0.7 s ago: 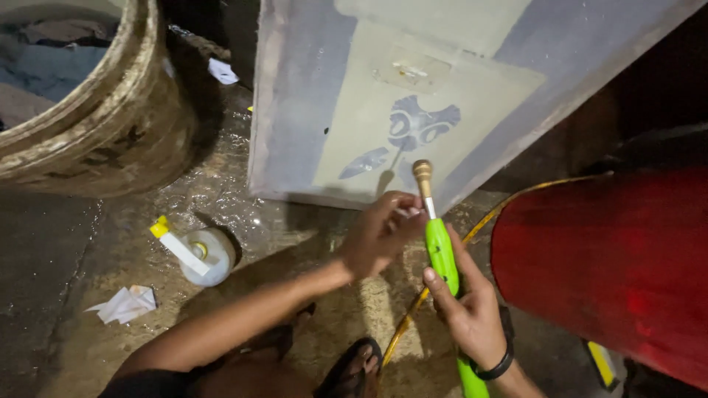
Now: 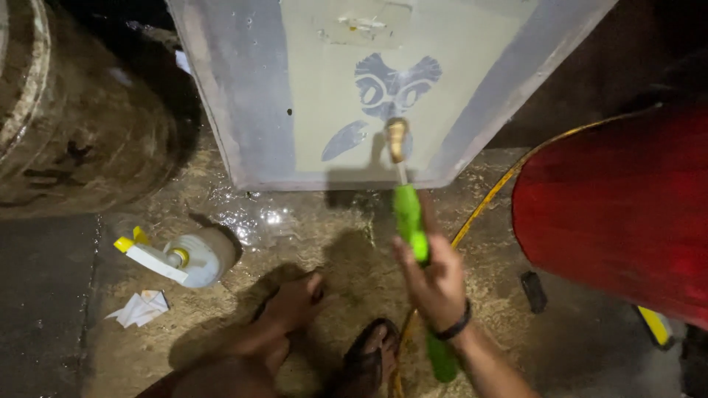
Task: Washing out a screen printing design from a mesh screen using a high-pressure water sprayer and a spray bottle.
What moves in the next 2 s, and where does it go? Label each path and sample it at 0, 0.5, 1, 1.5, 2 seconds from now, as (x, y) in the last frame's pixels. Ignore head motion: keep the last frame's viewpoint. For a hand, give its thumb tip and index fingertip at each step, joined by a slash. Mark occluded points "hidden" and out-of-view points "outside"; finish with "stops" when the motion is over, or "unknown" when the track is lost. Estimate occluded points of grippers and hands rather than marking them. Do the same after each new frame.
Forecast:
right hand: (400, 245)/(409, 230) (386, 235)/(418, 190) (389, 239)/(413, 194) (390, 242)/(417, 193) (384, 251)/(406, 200)

